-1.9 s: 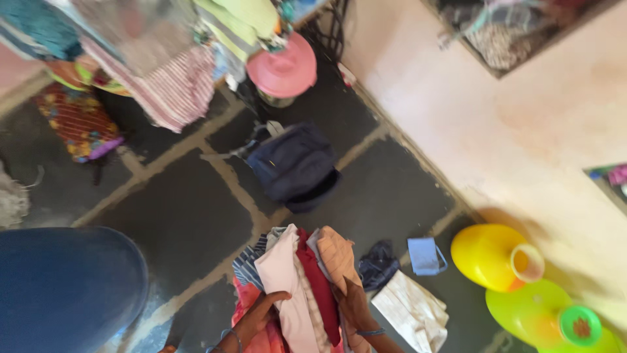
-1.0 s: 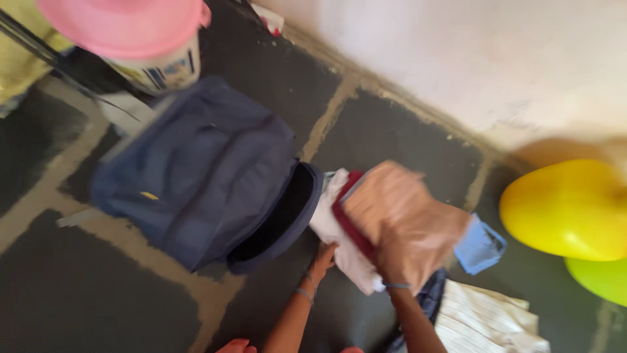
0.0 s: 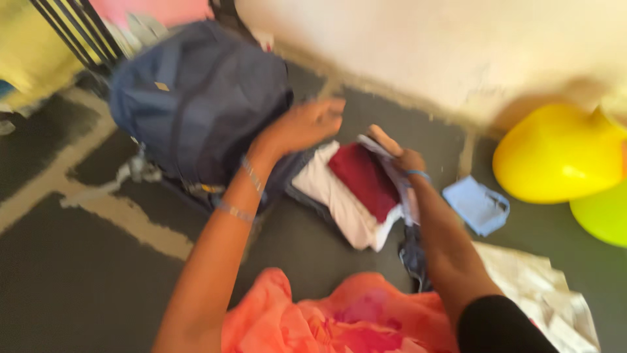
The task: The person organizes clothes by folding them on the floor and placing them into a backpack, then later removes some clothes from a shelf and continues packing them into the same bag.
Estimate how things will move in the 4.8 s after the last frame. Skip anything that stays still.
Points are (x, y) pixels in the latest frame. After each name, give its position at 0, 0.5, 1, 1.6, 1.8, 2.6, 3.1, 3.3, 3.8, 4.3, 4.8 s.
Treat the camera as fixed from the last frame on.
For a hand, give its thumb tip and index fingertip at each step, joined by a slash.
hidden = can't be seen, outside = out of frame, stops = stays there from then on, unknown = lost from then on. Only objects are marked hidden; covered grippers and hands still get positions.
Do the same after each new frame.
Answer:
navy blue backpack: (204, 116) (204, 116) (204, 116) (204, 116) (204, 116) (204, 116) (204, 116) (204, 116) (204, 116) (195, 133) (188, 140)
light blue and peach folded clothes: (392, 167) (398, 116) (396, 104) (419, 105) (411, 118) (380, 131) (384, 126) (384, 122) (373, 109) (408, 4) (283, 148)
left hand: (338, 127)/(340, 110) (369, 117)/(363, 92) (370, 92)/(339, 86) (352, 108)/(365, 102) (365, 137)/(359, 117) (357, 141)/(323, 115) (397, 165)/(360, 106) (389, 157)/(361, 94) (415, 163)/(400, 88) (294, 156)/(284, 156) (311, 200)/(311, 193)
right hand: (391, 157)/(403, 154) (434, 81)/(426, 86) (426, 71)/(410, 75) (473, 70)/(457, 68) (468, 82)/(451, 78) (402, 127)/(410, 113) (405, 108)/(404, 100) (417, 92)/(392, 85) (389, 126)/(379, 108) (393, 60)/(404, 9) (312, 156)/(264, 123)

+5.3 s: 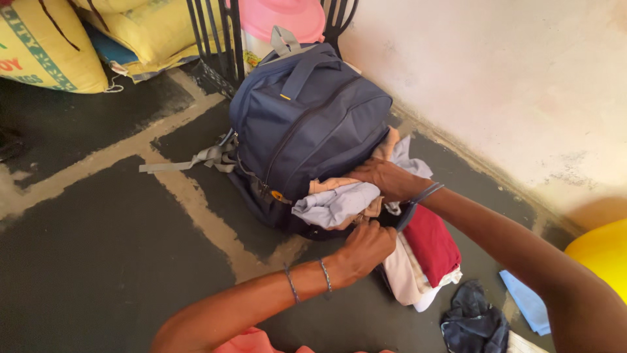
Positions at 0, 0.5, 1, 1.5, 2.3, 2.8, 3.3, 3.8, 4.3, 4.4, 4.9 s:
navy blue backpack: (308, 132) (307, 138) (305, 143) (317, 145) (317, 138) (320, 142) (323, 140) (344, 141) (356, 138) (356, 138) (337, 142)
light blue and peach folded clothes: (351, 194) (354, 202) (375, 190) (378, 201) (398, 193) (388, 205) (385, 202) (394, 184) stops
maroon folded garment: (431, 243) (431, 243) (431, 243) (431, 243) (431, 243) (431, 243) (431, 243) (413, 244) (419, 227) (424, 228) (498, 150)
left hand: (376, 245)/(380, 240) (376, 247)/(380, 244) (344, 248)/(341, 242) (339, 258)/(345, 254) (406, 202)/(381, 152) (386, 214)/(380, 195) (385, 202)/(380, 184) (423, 201)/(426, 173) (424, 213)/(435, 186) (425, 212)/(436, 186) (454, 175)/(421, 144)
right hand: (378, 203)/(346, 177) (364, 196)/(348, 185) (352, 223)/(330, 209) (324, 233)/(326, 230) (410, 199)/(412, 193) (405, 185)/(403, 187) (407, 186)/(403, 187) (401, 242)/(411, 234) (414, 240)/(418, 230) (427, 232)/(428, 226) (526, 166)/(523, 156)

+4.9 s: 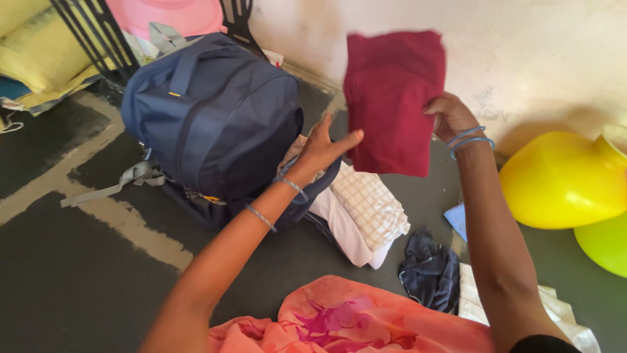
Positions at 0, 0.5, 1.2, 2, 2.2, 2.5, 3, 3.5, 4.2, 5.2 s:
navy blue backpack: (216, 127) (216, 127) (216, 127) (216, 127) (181, 152) (204, 147) (197, 151) (205, 146) (221, 137) (233, 138)
maroon folded garment: (393, 102) (339, 124) (319, 117) (278, 124) (268, 134) (294, 183) (292, 192) (313, 178) (315, 186) (312, 199)
left hand: (358, 136)/(328, 113) (324, 132)/(319, 118) (302, 135)/(278, 85) (291, 165)/(292, 155) (308, 188)/(308, 165) (301, 248)/(298, 236) (303, 247)/(293, 240) (299, 240)/(291, 240) (302, 240)/(305, 239) (329, 192)/(329, 166)
right hand: (428, 109)/(425, 100) (380, 102)/(366, 103) (332, 123)/(334, 106) (317, 126)/(311, 93) (330, 127)/(301, 91) (304, 209)/(274, 201) (277, 208)/(261, 197) (297, 225)/(289, 219) (294, 223)/(294, 217) (341, 156)/(350, 158)

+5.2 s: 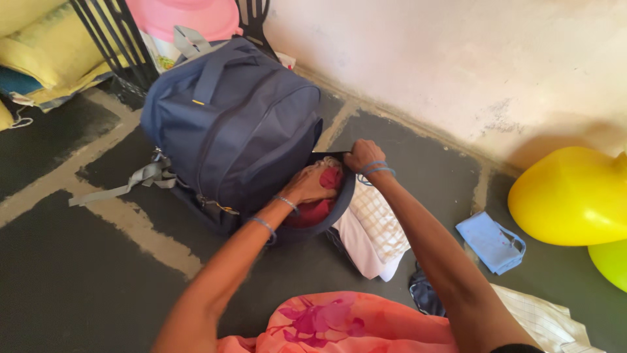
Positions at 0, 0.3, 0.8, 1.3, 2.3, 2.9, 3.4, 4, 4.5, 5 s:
navy blue backpack: (235, 135) (241, 128) (236, 128) (238, 120) (249, 114) (247, 112) (245, 115) (213, 156) stops
maroon folded garment: (317, 201) (319, 204) (324, 186) (330, 173) (345, 160) (341, 169) (338, 166) (312, 193) stops
white and beige checked shirt: (380, 221) (380, 221) (380, 221) (380, 221) (380, 221) (389, 209) (401, 185) (437, 130) (440, 134) (431, 133)
left hand: (335, 193)/(336, 165) (344, 187)/(333, 154) (335, 172)/(328, 148) (332, 206)/(324, 149) (339, 191)/(333, 140) (335, 199)/(328, 147) (335, 197)/(326, 147) (398, 148)/(367, 110) (380, 110)/(383, 84) (375, 122)/(383, 97)
right hand: (349, 154)/(357, 156) (339, 155)/(350, 154) (344, 153)/(354, 147) (357, 160)/(362, 170) (369, 184)/(367, 183) (360, 214)/(367, 202) (399, 180)/(406, 181) (462, 110)/(457, 109) (465, 102)/(438, 82) (479, 88)/(460, 70)

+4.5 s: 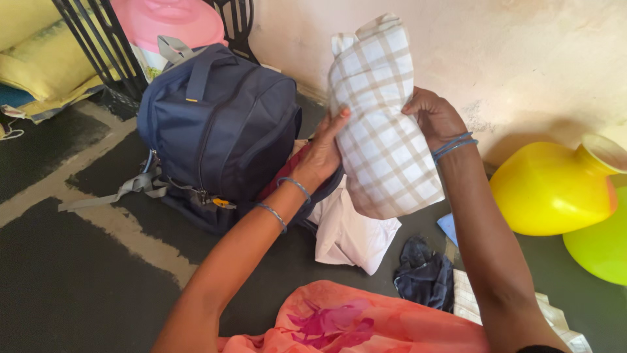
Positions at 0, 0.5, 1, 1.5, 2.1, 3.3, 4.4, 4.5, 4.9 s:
navy blue backpack: (220, 135) (220, 135) (220, 135) (220, 135) (220, 135) (205, 146) (220, 143) (218, 140) (213, 142)
white and beige checked shirt: (382, 120) (378, 122) (305, 89) (291, 103) (317, 125) (282, 115) (296, 180) (295, 177) (292, 170)
left hand: (344, 114)/(349, 100) (342, 125)/(349, 110) (290, 79)/(277, 59) (274, 93)/(268, 80) (278, 105)/(272, 97) (285, 125)/(286, 97) (313, 219)/(313, 199) (311, 220)/(311, 200) (300, 199)/(307, 186)
right hand: (408, 107)/(388, 95) (419, 99)/(405, 87) (348, 102)/(345, 80) (332, 121)/(334, 89) (352, 113)/(345, 96) (333, 173)/(335, 172) (330, 179)/(333, 178) (331, 179)/(332, 175) (335, 173)/(329, 174)

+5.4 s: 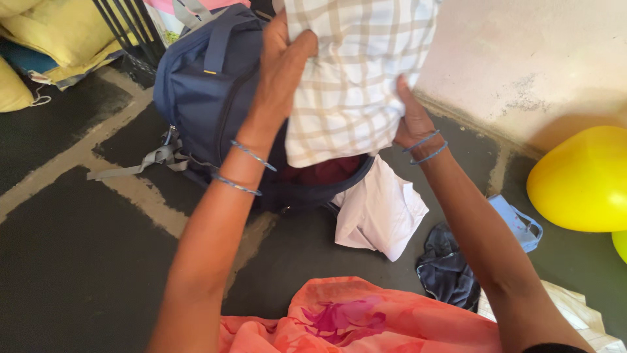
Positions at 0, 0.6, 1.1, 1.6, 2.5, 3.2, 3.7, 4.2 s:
navy blue backpack: (216, 103) (257, 102) (251, 107) (255, 100) (248, 102) (246, 110) (242, 114) (244, 117)
maroon folded garment: (325, 172) (325, 172) (325, 172) (325, 172) (325, 172) (325, 172) (325, 172) (342, 176)
white and beige checked shirt: (353, 74) (371, 65) (330, 148) (345, 151) (335, 153) (384, 207) stops
left hand: (312, 44)/(326, 24) (325, 203)/(320, 190) (315, 205)/(311, 199) (319, 203)/(320, 204) (320, 201)/(313, 199) (345, 203)/(342, 183) (346, 200)/(343, 186) (349, 151)/(338, 142)
right hand: (400, 78)/(373, 72) (389, 116)/(386, 95) (316, 186)/(316, 164) (308, 178)/(318, 129) (364, 140)/(381, 128) (401, 208)/(411, 189) (373, 167)/(373, 151) (364, 141)/(372, 150)

